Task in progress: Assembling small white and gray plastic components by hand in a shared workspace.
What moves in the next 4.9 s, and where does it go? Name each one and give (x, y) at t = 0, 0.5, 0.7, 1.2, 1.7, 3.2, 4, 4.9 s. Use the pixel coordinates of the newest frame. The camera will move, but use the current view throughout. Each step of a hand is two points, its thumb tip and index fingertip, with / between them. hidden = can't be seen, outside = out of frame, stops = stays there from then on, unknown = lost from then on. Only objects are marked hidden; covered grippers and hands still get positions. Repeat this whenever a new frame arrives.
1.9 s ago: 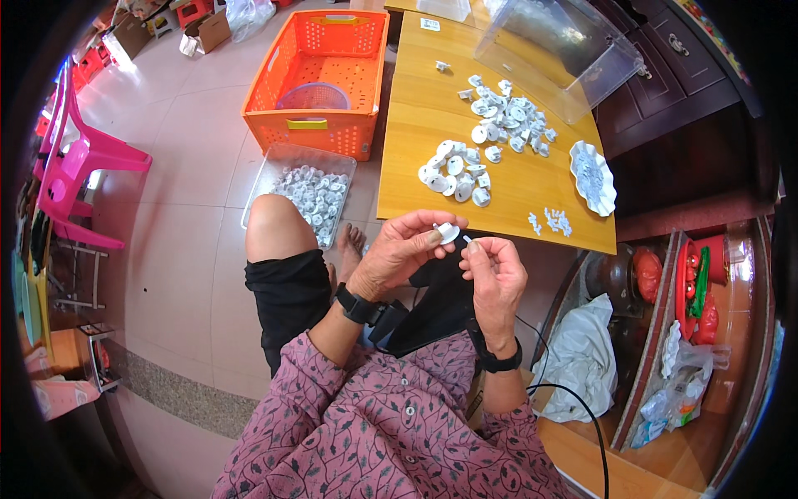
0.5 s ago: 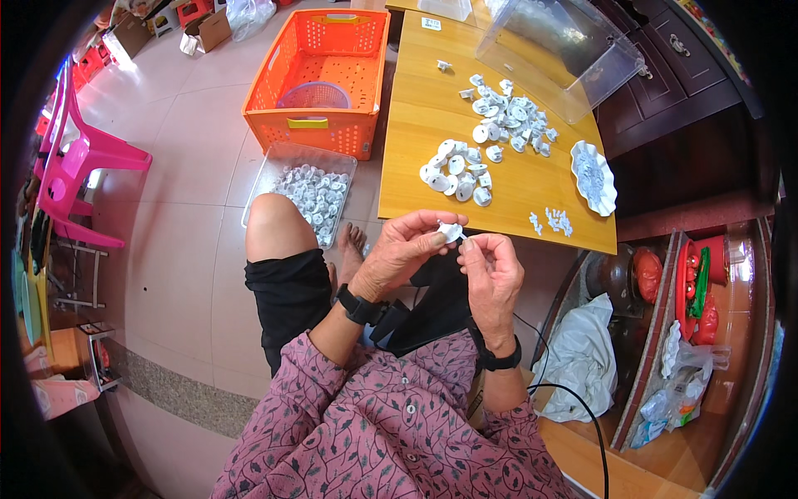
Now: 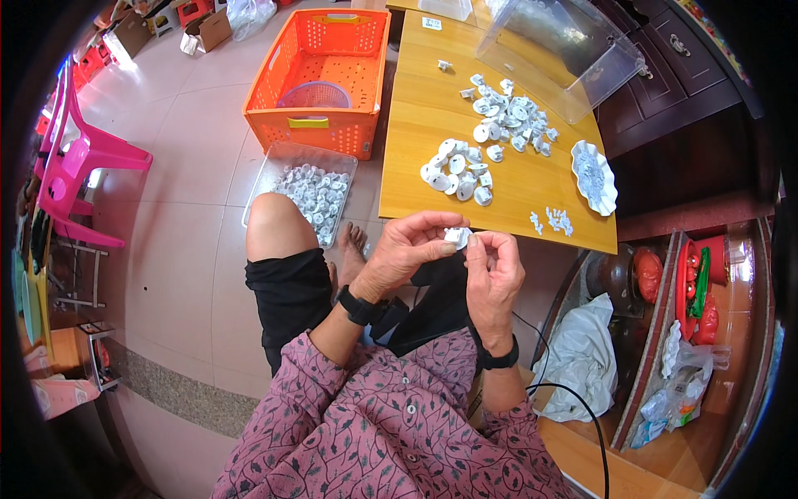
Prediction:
left hand: (449, 248)/(458, 218) (451, 251)/(460, 228) (450, 246)/(463, 228) (450, 247)/(458, 228) (449, 242)/(456, 228) (446, 240)/(462, 222) (431, 229)/(453, 216) (438, 243)/(451, 217)

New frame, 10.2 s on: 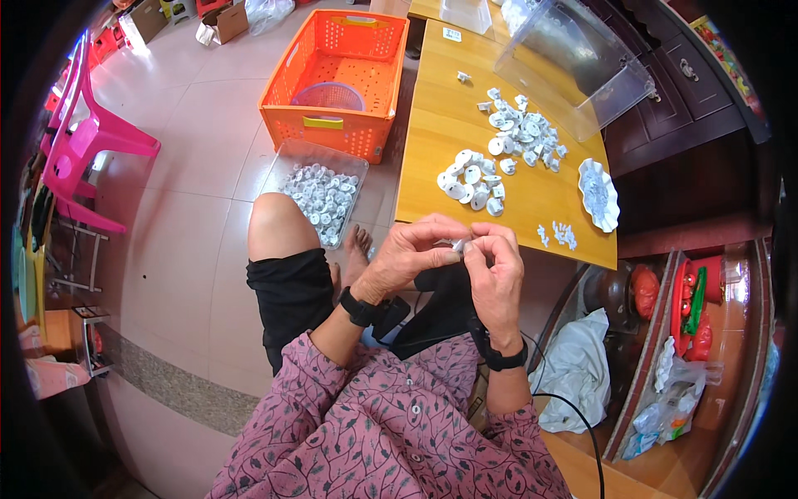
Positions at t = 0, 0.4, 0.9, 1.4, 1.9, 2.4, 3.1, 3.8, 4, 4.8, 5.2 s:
white round plastic cap: (458, 246) (455, 239) (418, 213) hidden hidden hidden hidden hidden hidden hidden hidden
left hand: (452, 256)/(462, 233) (448, 253)/(460, 230) (414, 218)/(421, 199) (318, 179)/(303, 178) (273, 196)/(273, 187) (348, 243)/(337, 195) (396, 248)/(391, 201) (393, 243)/(389, 196) (395, 241)/(387, 194) (403, 243)/(412, 221) (399, 240)/(411, 222)
right hand: (469, 247)/(472, 246) (465, 241)/(466, 243) (453, 248)/(456, 251) (447, 300)/(447, 292) (456, 321)/(454, 308) (453, 306)/(460, 289) (434, 238)/(447, 216) (453, 249)/(490, 219) (449, 250)/(488, 224) (437, 259)/(473, 231) (442, 259)/(479, 233)

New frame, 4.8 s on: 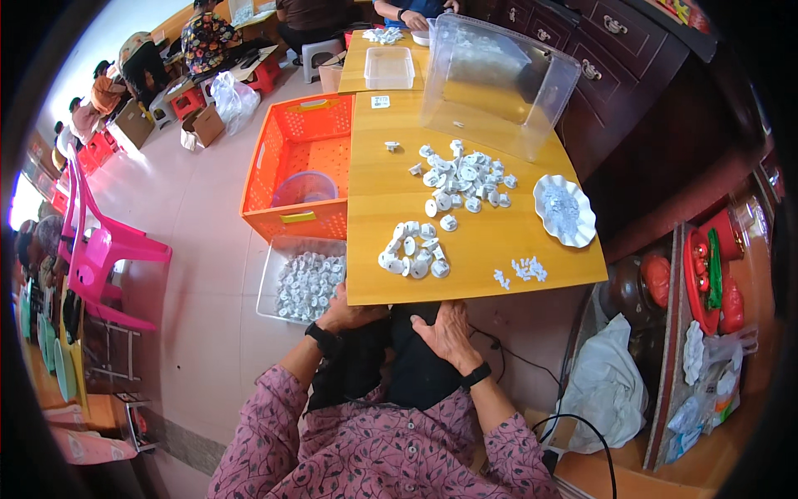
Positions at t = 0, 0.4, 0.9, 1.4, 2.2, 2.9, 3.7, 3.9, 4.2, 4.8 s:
white round plastic cap: (391, 146) (391, 146) (391, 146) (391, 146) (391, 146) (393, 149) (441, 190) hidden hidden hidden
left hand: (385, 313)/(389, 292) (387, 309)/(393, 291) (399, 308)/(402, 290) (341, 280)/(341, 277) (395, 253)/(384, 233) (404, 264)/(394, 247) (402, 258)/(393, 246) (400, 255)/(393, 245) (398, 254)/(393, 244) (393, 252)/(390, 247)
right hand: (415, 322)/(445, 288) (421, 321)/(452, 288) (426, 320)/(462, 289) (415, 334)/(457, 304) (446, 288)/(453, 267) (390, 174)/(386, 150) (439, 195)/(441, 181) (453, 194)/(456, 183) (463, 241)/(469, 235) (458, 245)/(467, 239)

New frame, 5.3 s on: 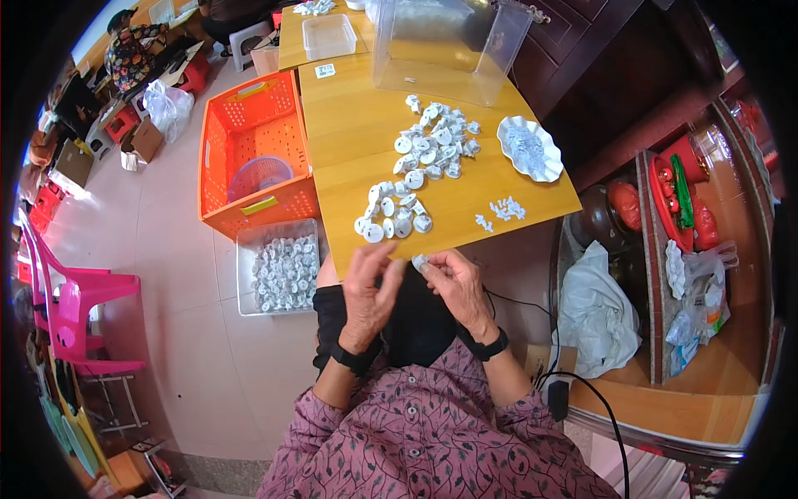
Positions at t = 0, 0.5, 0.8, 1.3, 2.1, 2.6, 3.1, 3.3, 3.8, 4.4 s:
white round plastic cap: (420, 262) (420, 288) (421, 288) (420, 287) (422, 287) (412, 288) (407, 277) (410, 281) (402, 286) (404, 289)
small white plastic pin: hidden hidden (488, 228) (485, 227) (469, 243) (456, 255) (422, 282) (420, 284) (413, 291) (411, 292)
left hand: (394, 262)/(391, 244) (418, 289)/(423, 274) (421, 290)/(425, 275) (419, 288)/(424, 274) (419, 289)/(424, 273) (403, 286)/(414, 270) (394, 278)/(404, 258) (397, 282)/(407, 263) (384, 281)/(403, 273) (389, 285)/(402, 273)
right hand: (423, 265)/(428, 264) (459, 270)/(458, 262) (494, 246)/(494, 233) (489, 244)/(492, 228) (481, 244)/(483, 241) (460, 256)/(458, 250) (430, 285)/(431, 269) (425, 289)/(427, 272) (420, 292)/(422, 276) (417, 294)/(420, 277)

